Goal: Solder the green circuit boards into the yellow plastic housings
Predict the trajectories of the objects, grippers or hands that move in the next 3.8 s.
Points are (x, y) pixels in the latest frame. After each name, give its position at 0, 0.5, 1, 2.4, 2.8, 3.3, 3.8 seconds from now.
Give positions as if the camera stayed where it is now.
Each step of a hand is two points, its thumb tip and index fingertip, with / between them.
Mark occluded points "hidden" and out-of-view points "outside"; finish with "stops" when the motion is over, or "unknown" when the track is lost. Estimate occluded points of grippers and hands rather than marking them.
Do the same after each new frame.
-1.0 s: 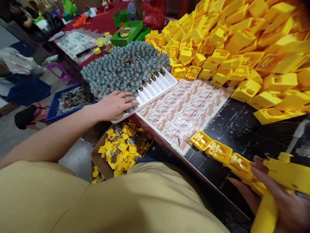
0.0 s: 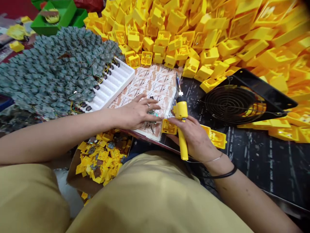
yellow soldering gun: (181, 111) (184, 110) (212, 125) (213, 148) (201, 148) (198, 148) (206, 144)
green circuit board with wires: (152, 111) (145, 122) (150, 111) hidden hidden hidden hidden
left hand: (145, 121)/(160, 121) (153, 123)/(148, 115) (149, 117)/(150, 117) (156, 126)/(153, 127) stops
right hand: (170, 133)/(167, 120) (171, 136)/(172, 119) (192, 141)/(196, 135) (217, 158)/(224, 143) (213, 163)/(215, 159) (208, 160)/(216, 159) (218, 157)/(215, 149)

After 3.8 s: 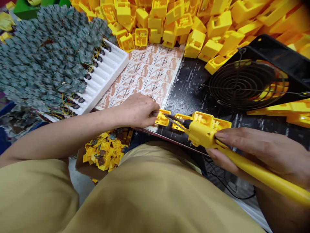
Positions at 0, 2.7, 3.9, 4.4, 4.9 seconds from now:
yellow soldering gun: (202, 135) hidden (193, 134) (195, 133) (241, 126)
left hand: (152, 117)/(150, 118) (155, 111)/(155, 111) stops

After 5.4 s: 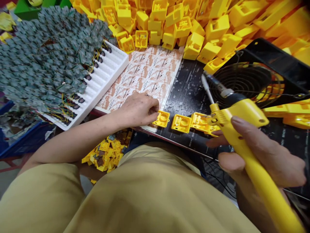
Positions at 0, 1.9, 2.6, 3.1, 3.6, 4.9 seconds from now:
yellow soldering gun: (240, 120) (229, 141) (208, 141) (216, 140) (224, 138) (207, 132)
yellow plastic housing: (162, 118) hidden hidden hidden hidden (153, 120)
yellow plastic housing: (181, 123) (174, 117) (178, 117) (179, 117) (180, 117) (176, 115)
left hand: (155, 111)/(155, 111) (162, 115)/(157, 116) (162, 117)/(159, 116) (162, 116)/(158, 116) (162, 116)/(158, 116) (163, 110)/(161, 111)
right hand: (210, 142)/(228, 119) (237, 152)/(260, 134) (212, 154)/(222, 156) unknown

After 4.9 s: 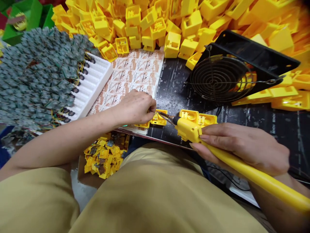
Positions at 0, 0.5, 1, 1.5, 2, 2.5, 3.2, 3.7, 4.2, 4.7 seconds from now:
yellow soldering gun: (189, 130) (194, 129) (238, 114) (200, 106) (185, 110) (187, 107) (191, 106) (170, 101) (170, 104) (181, 104)
yellow plastic housing: (188, 116) (188, 116) (188, 116) (188, 116) (188, 116) (188, 116) (165, 116) (157, 117) (159, 120) (175, 124)
yellow plastic housing: (207, 120) (207, 120) (207, 120) hidden hidden hidden (179, 120) (182, 121) (185, 123) (189, 125)
yellow plastic housing: hidden hidden hidden hidden hidden hidden hidden (138, 116) (131, 120) (145, 116)
yellow plastic housing: hidden hidden hidden hidden hidden (146, 70) (143, 94) (143, 96) stops
left hand: (150, 112)/(150, 113) (151, 111)/(150, 113) (152, 111)/(154, 108) (152, 130)/(157, 115) (108, 78)/(105, 66) (141, 79)/(149, 63) (158, 122)/(171, 103) (140, 120)/(142, 108) (129, 121)/(136, 109) (151, 115)/(143, 95)
right hand: (192, 142)/(204, 144) (202, 147)/(207, 142) (210, 147)/(212, 125) (185, 130)/(186, 122) (176, 127)/(174, 123) (176, 123)/(176, 119) (176, 127)/(174, 119) (162, 127)/(161, 117) (163, 130)/(159, 119) (168, 132)/(166, 117)

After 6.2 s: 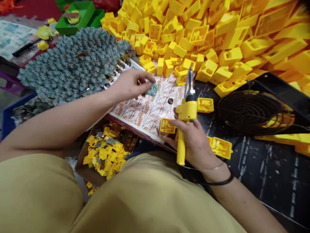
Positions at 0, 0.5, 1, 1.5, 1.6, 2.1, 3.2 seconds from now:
yellow soldering gun: (187, 111) (208, 125) (207, 140) (207, 156) (203, 154) (204, 152) (203, 146)
green circuit board with wires: (152, 89) (145, 121) hidden hidden hidden hidden (150, 132)
left hand: (150, 88)/(151, 85) (150, 121)/(152, 116) (157, 126)/(157, 128) (160, 129)/(159, 131) (160, 130)/(158, 130) (162, 129)/(157, 130) (162, 121)/(160, 124)
right hand: (168, 135)/(171, 124) (183, 142)/(186, 139) unknown

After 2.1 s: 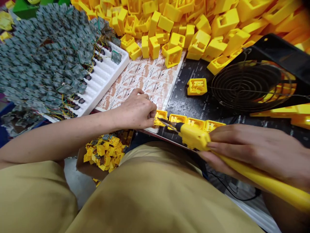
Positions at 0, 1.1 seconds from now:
left hand: (153, 118)/(148, 120) (151, 110)/(150, 114)
right hand: (204, 151)/(212, 152) (198, 144)/(205, 144)

